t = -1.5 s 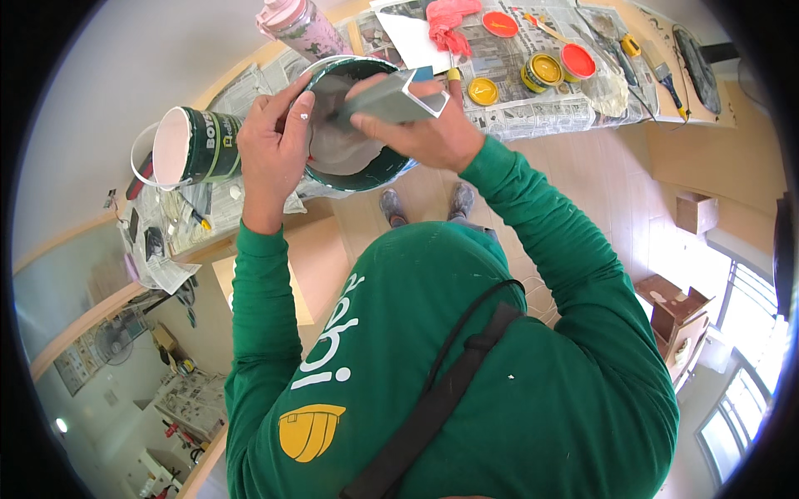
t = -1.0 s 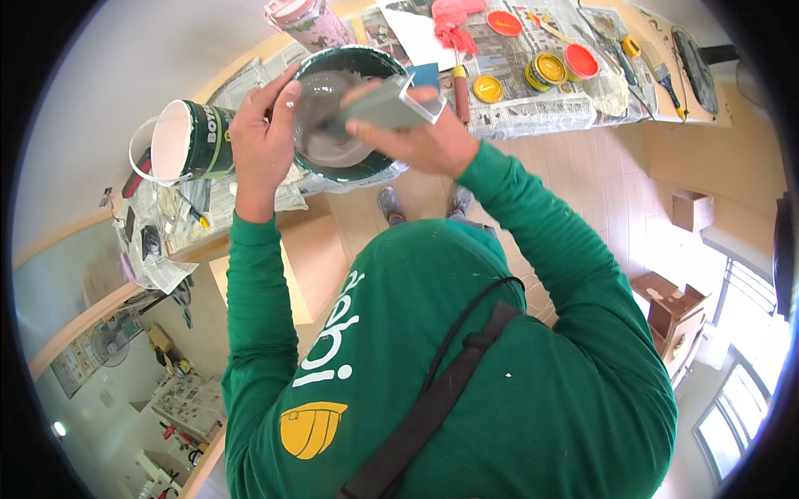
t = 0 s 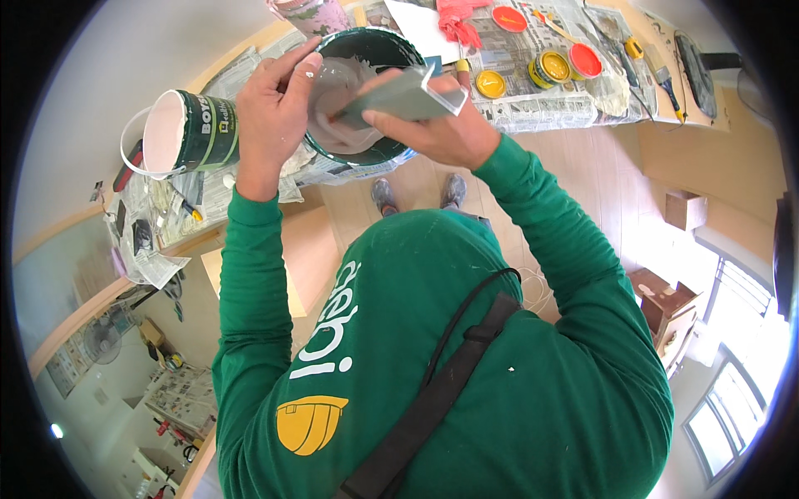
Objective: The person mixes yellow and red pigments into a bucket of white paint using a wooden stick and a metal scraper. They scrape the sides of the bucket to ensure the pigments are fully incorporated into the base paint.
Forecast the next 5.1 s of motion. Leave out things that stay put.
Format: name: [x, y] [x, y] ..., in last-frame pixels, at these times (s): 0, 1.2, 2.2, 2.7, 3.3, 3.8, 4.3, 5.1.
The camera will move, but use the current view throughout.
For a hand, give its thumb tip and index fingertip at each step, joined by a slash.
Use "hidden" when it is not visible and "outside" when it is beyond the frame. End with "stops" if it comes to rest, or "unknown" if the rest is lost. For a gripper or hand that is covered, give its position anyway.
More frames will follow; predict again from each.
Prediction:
green bucket of pinkish-beige paint: [362, 97] [353, 90] [356, 86] [364, 77] [364, 91] [369, 88] [361, 87] [378, 97]
gray metal U-channel stirrer: [390, 100] [372, 65] [383, 38] [415, 64] [386, 43] [415, 65] [390, 72] [418, 82]
left hand: [315, 58]/[315, 38] [300, 51]/[299, 35] [296, 46]/[296, 32] [312, 38]/[308, 27] [303, 61]/[300, 44] [316, 54]/[309, 39] [312, 51]/[308, 35] [341, 53]/[340, 35]
right hand: [378, 103]/[373, 83] [354, 94]/[356, 69] [373, 64]/[365, 46] [393, 76]/[383, 60] [380, 68]/[368, 54] [395, 83]/[385, 63] [375, 92]/[370, 70] [400, 98]/[398, 77]

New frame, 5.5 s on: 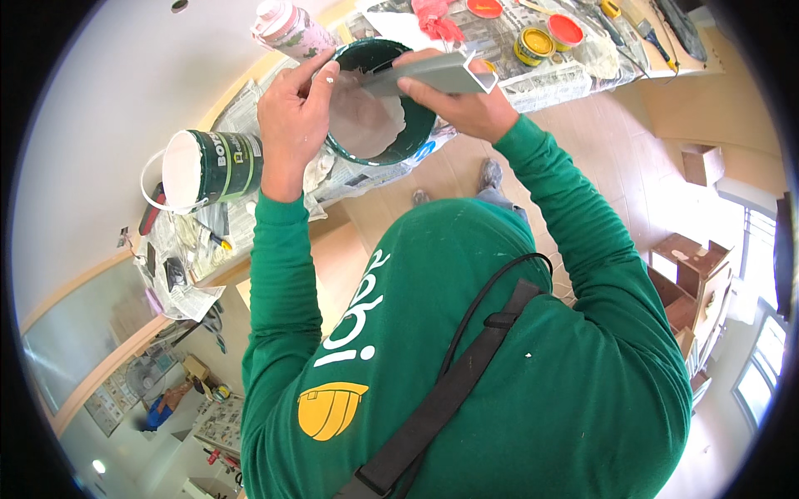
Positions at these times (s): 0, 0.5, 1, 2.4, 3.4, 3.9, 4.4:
green bucket of pinkish-beige paint: [380, 104] [375, 102] [376, 102] [369, 105] [348, 112] [358, 118] [366, 111]
gray metal U-channel stirrer: [421, 77] [403, 108] [406, 67] [395, 98] [367, 109] [385, 79] [416, 95]
left hand: [334, 69]/[329, 53] [330, 68]/[327, 51] [328, 67]/[324, 51] [318, 72]/[313, 55] [290, 95]/[284, 77] [303, 104]/[293, 86] [312, 93]/[304, 76]
right hand: [398, 102]/[392, 81] [390, 116]/[382, 93] [391, 92]/[384, 69] [397, 102]/[387, 84] [364, 128]/[346, 106] [367, 108]/[356, 90] [388, 116]/[381, 98]

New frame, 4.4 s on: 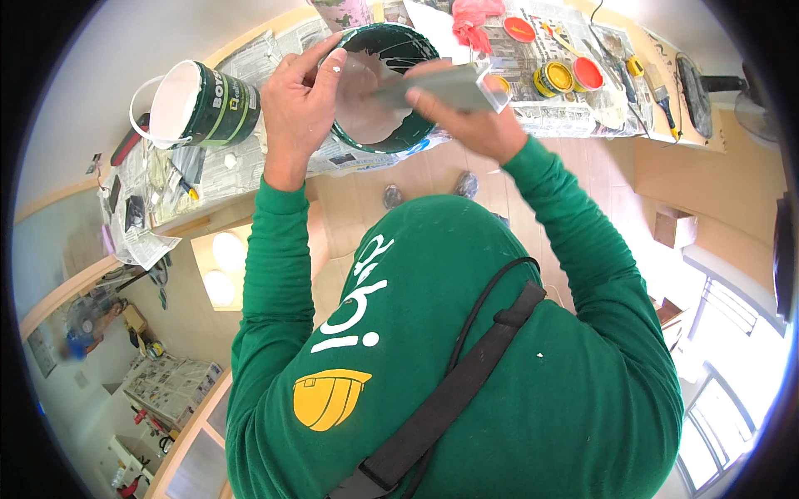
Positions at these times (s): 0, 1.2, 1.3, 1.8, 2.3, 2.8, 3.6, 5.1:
green bucket of pinkish-beige paint: [382, 90] [383, 89] [380, 88] [367, 67] [394, 64] stops
gray metal U-channel stirrer: [434, 90] [397, 164] [399, 163] [381, 16] stops
left hand: [339, 55]/[336, 37] [337, 63]/[334, 44] [333, 59]/[330, 41] [296, 56]/[303, 48] [290, 150]/[284, 130] [302, 153]/[287, 129] [299, 145]/[287, 124] [294, 135]/[295, 129]
right hand: [409, 100]/[406, 81] [421, 171]/[389, 165] [419, 162]/[389, 151] [449, 128]/[445, 89] [299, 118]/[294, 130] [325, 103]/[325, 119] [323, 108]/[332, 121] [330, 118]/[344, 132]

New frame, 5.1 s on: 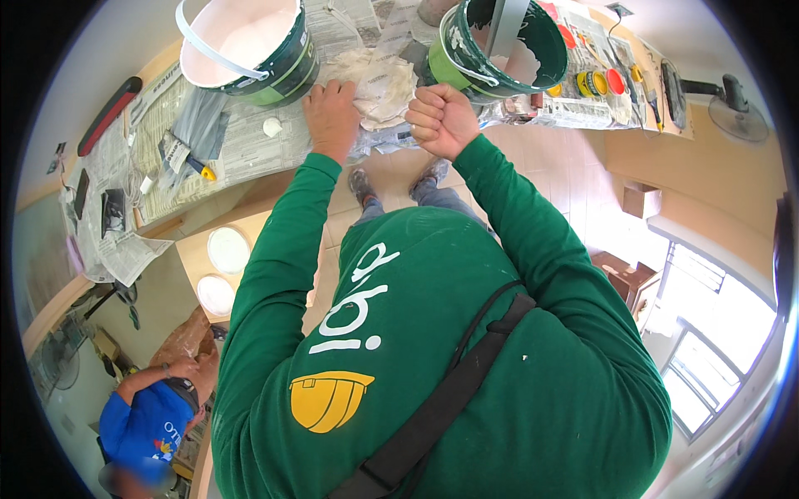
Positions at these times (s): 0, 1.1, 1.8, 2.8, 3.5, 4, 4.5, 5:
green bucket of pinkish-beige paint: [499, 50] [495, 47] [489, 61] [455, 82] [469, 79] [471, 79] [472, 81] [462, 80]
gray metal U-channel stirrer: [508, 17] outside outside [475, 65] [510, 80] [482, 75] [482, 50] [499, 67]
left hand: [348, 104]/[350, 96] [469, 7]/outside [452, 8]/outside [437, 58]/[420, 36] [458, 52]/[441, 27] [439, 48]/[429, 24] [439, 48]/[430, 22] [429, 49]/[417, 27]
right hand: [427, 87]/[443, 104] outside [542, 14]/outside [507, 69]/[497, 43] [514, 103]/[500, 81] [518, 88]/[503, 69] [510, 74]/[496, 54] [521, 75]/[505, 58]

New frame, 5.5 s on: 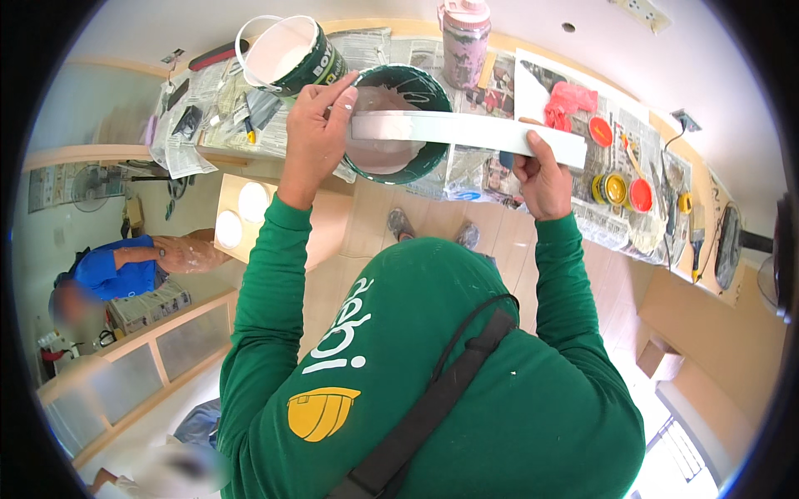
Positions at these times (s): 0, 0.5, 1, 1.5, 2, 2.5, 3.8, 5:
green bucket of pinkish-beige paint: [395, 125] [407, 125] [407, 127] [401, 124] [393, 126] [406, 130] [417, 132] [411, 125]
gray metal U-channel stirrer: [464, 131] [453, 125] [446, 152] [436, 143] [398, 162] [439, 137] [504, 121] [476, 131]
left hand: [351, 94]/[355, 74] [370, 92]/[371, 74] [372, 91]/[374, 72] [362, 90]/[365, 73] [345, 93]/[351, 72] [369, 97]/[374, 77] [390, 98]/[395, 76] [385, 81]/[386, 66]
right hand: [532, 134]/[520, 122] [453, 141]/[450, 115] [434, 158]/[429, 135] [425, 154]/[420, 133] [387, 173]/[376, 148] [430, 148]/[426, 125] [495, 147]/[446, 129] [482, 131]/[466, 111]

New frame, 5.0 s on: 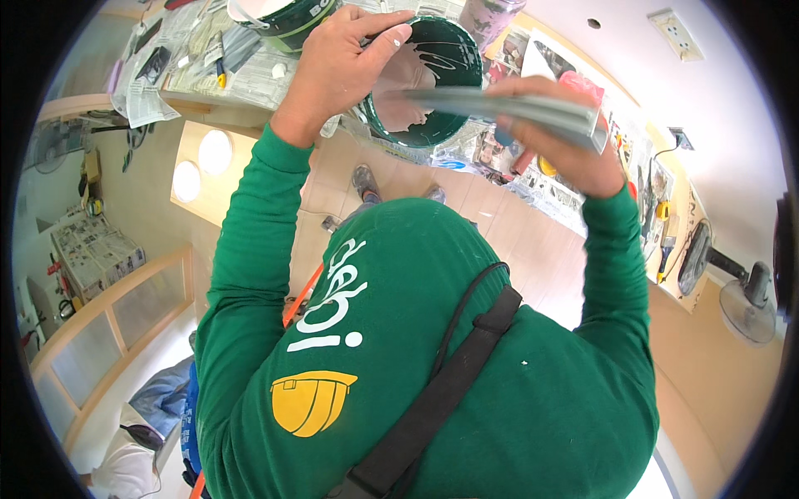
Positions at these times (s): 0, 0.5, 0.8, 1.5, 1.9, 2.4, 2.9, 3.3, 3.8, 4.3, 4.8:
green bucket of pinkish-beige paint: [421, 85] [428, 86] [431, 90] [429, 90] [416, 90] [402, 91] [394, 90] [395, 91] [414, 97] [410, 81] [446, 91]
gray metal U-channel stirrer: [502, 109] [497, 68] [477, 94] [460, 102] [463, 85] [452, 110] [451, 98] [431, 134] [469, 106] [482, 88] [513, 79]
left hand: [403, 30]/[405, 15] [413, 35]/[425, 17] [412, 38]/[423, 18] [402, 43]/[410, 23] [387, 46]/[399, 25] [365, 49]/[377, 25] [352, 46]/[363, 23] [350, 47]/[360, 24] [379, 54]/[390, 30] [373, 39]/[379, 19] [403, 58]/[409, 46]
right hand: [509, 109]/[494, 84] [485, 82]/[481, 57] [460, 104]/[460, 79] [448, 109]/[452, 83] [452, 97]/[448, 78] [437, 111]/[437, 90] [429, 108]/[432, 84] [409, 141]/[409, 110] [450, 113]/[454, 90] [502, 98]/[502, 76] [565, 61]/[567, 47]

